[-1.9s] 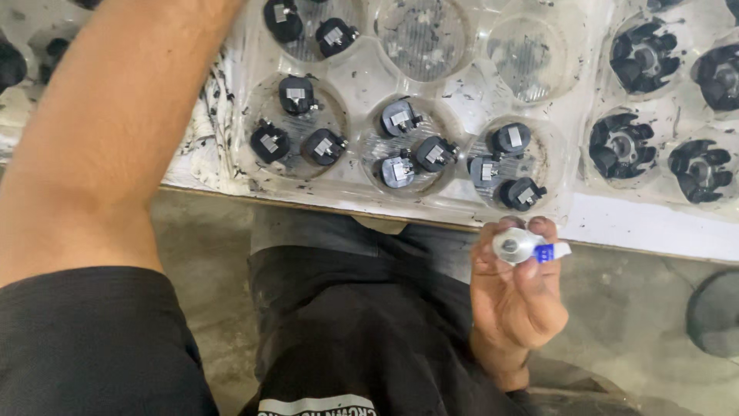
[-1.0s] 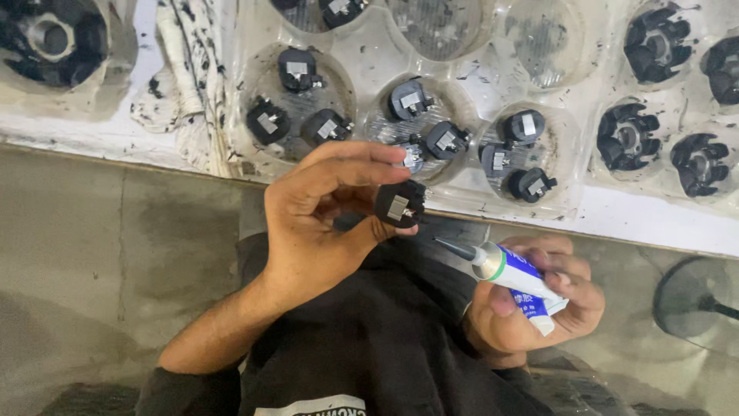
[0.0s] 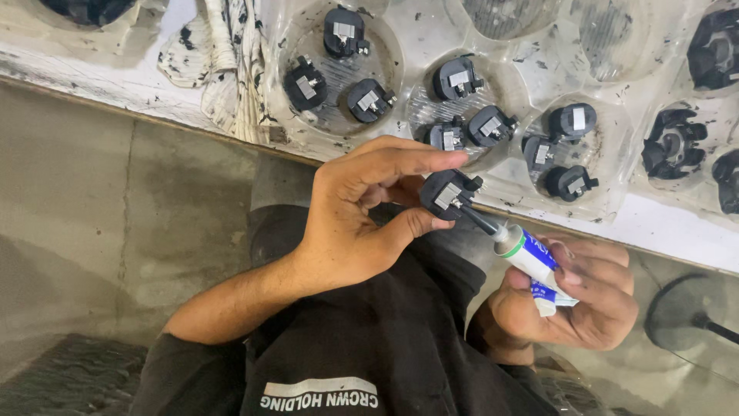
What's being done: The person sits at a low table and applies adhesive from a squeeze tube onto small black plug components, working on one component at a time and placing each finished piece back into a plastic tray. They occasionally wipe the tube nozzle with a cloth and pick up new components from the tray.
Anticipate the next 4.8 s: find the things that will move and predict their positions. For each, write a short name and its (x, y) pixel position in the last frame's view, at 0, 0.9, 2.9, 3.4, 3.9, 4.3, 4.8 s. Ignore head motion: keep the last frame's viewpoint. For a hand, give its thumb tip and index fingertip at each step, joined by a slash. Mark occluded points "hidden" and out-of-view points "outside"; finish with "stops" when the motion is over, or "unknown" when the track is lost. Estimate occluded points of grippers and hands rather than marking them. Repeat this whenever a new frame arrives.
white and blue adhesive tube: (529, 255) (512, 264) (603, 267) (623, 234) (642, 246) (557, 249) (535, 250)
black plug component with label: hidden hidden hidden hidden outside (452, 159) (450, 171)
left hand: (434, 215)/(451, 166) (447, 236)/(453, 177) unknown
right hand: (515, 268)/(569, 273) (506, 272)/(555, 280) (609, 283)/(652, 279) (626, 252)/(665, 243) (656, 277)/(685, 250) (549, 267)/(614, 263) (525, 260)/(586, 278)

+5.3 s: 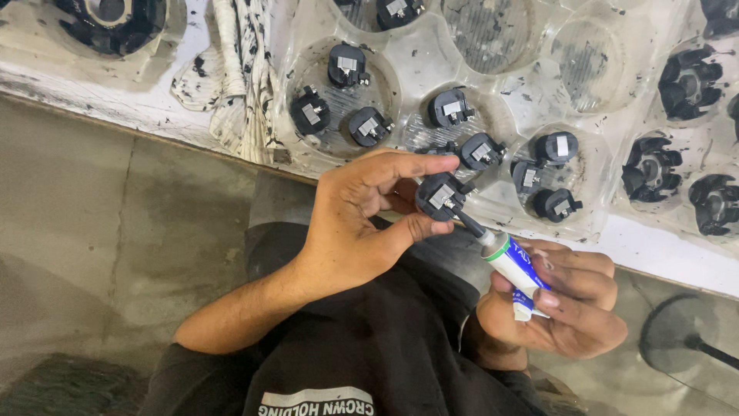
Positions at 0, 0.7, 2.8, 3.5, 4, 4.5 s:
white and blue adhesive tube: (514, 265) (540, 283) (697, 284) (707, 323) (627, 308) (582, 303)
black plug component with label: (441, 196) (454, 220) hidden hidden hidden hidden
black plug component with label: (558, 147) (558, 147) (558, 147) (644, 155) (498, 225) (490, 219)
left hand: (439, 219)/(451, 159) (449, 249)/(460, 197) (642, 113)/(642, 82) (672, 164)/(732, 124) (557, 269)/(568, 179) (500, 237)/(529, 181)
right hand: (495, 261)/(558, 292) (536, 286)/(587, 311) (702, 291)/(731, 307) (720, 338)/outside (619, 320)/(668, 336) (576, 312)/(623, 335)

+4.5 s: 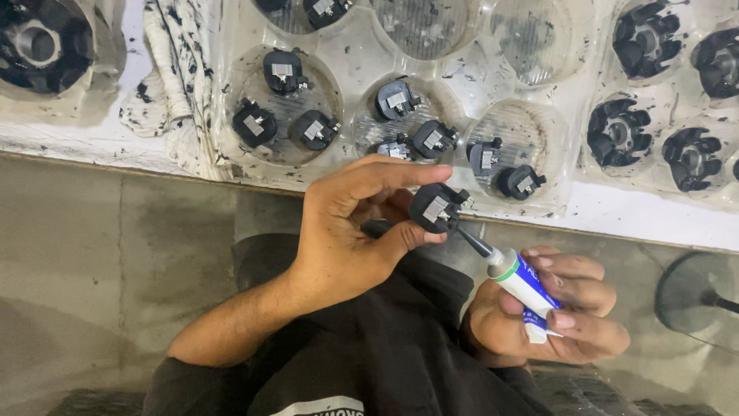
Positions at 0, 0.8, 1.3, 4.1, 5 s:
white and blue adhesive tube: (522, 283) (497, 276) (512, 284) (604, 208) (483, 217)
black plug component with label: (436, 208) (428, 204) (452, 234) (524, 123) (524, 123)
black plug component with label: hidden hidden hidden outside (401, 153)
left hand: (431, 227)/(444, 166) (408, 230)/(424, 170) (436, 260)/(449, 202) outside (396, 177)/(404, 108)
right hand: (513, 293)/(566, 311) (492, 264)/(541, 299) (507, 297)/(560, 312) (600, 217)/(647, 226) (469, 219)/(528, 238)

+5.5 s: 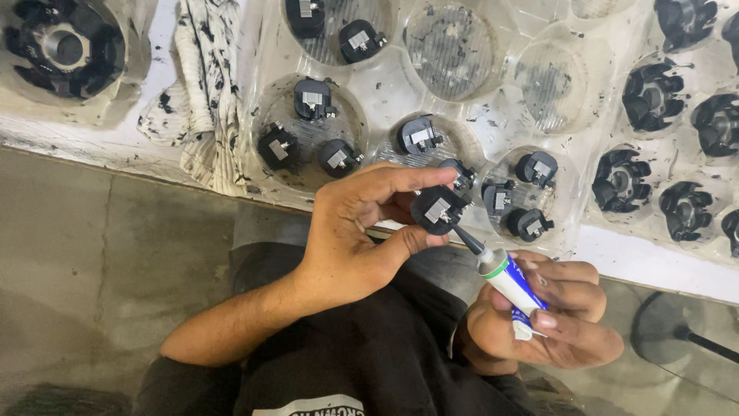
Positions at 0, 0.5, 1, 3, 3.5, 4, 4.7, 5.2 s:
white and blue adhesive tube: (510, 283) (526, 308) (530, 294) (570, 227) (570, 233) (583, 281) (499, 309) (476, 301)
black plug component with label: (438, 209) (450, 236) (459, 249) hidden hidden hidden hidden hidden
black plug component with label: hidden hidden hidden hidden hidden outside (395, 234) (400, 230)
left hand: (436, 235)/(445, 173) (450, 270)/(457, 205) (449, 272)/(465, 219) unknown
right hand: (504, 276)/(557, 310) (521, 309)/(578, 332) (530, 290)/(581, 318) (575, 235)/(623, 250) (576, 247)/(621, 259) (585, 291)/(630, 302) (483, 321)/(545, 332) (462, 309)/(520, 328)

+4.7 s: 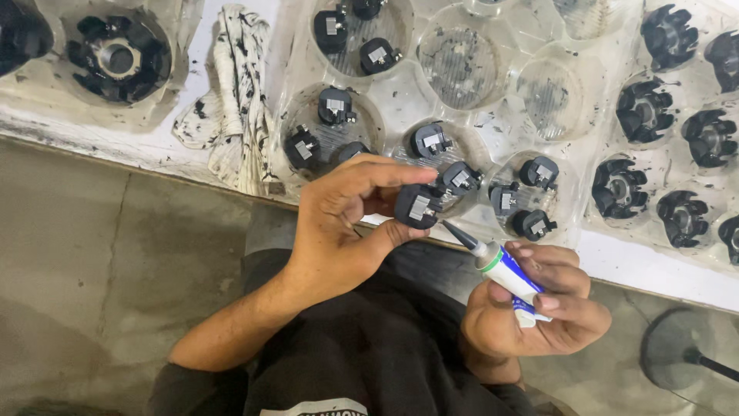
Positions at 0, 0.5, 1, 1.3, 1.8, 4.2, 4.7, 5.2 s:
white and blue adhesive tube: (510, 275) (489, 270) (479, 266) (509, 275) (500, 259) (565, 299) (529, 298) (503, 289)
black plug component with label: (418, 207) (421, 207) (411, 200) (430, 221) (437, 220) hidden hidden hidden
black plug component with label: hidden hidden hidden hidden hidden outside (445, 222) (438, 220)
left hand: (418, 228)/(425, 174) (416, 232)/(426, 173) (410, 226)/(416, 168) (427, 245)/(435, 195) (425, 238)/(442, 196) outside (447, 237)/(451, 184) (439, 244)/(448, 187)
right hand: (497, 284)/(552, 296) (477, 276)/(530, 294) (469, 274)/(521, 293) (499, 276)/(550, 299) (488, 266)/(541, 282) (568, 309)/(608, 323) (518, 303)/(571, 320) (491, 278)/(540, 311)

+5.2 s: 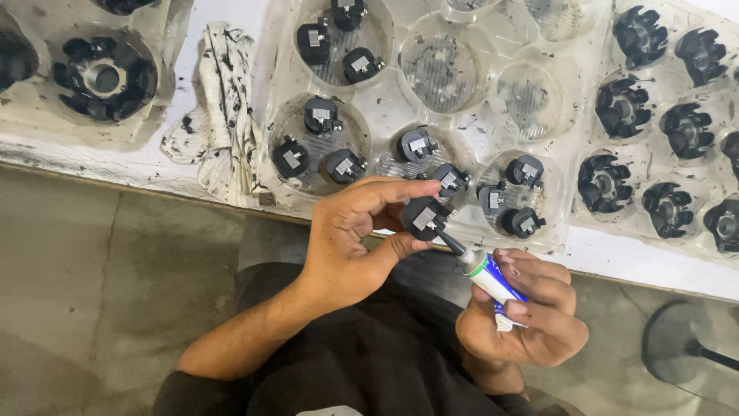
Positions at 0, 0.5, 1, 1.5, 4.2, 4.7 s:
white and blue adhesive tube: (493, 282) (492, 277) (492, 275) (491, 285) (522, 223) (504, 222)
left hand: (428, 241)/(433, 184) (428, 241)/(434, 184) (429, 235)/(433, 182) (429, 255)/(431, 203) unknown
right hand: (481, 272)/(531, 302) (484, 263)/(528, 295) (480, 271)/(528, 296) (482, 286)/(531, 307) (508, 220)/(551, 237) (491, 228)/(516, 228)

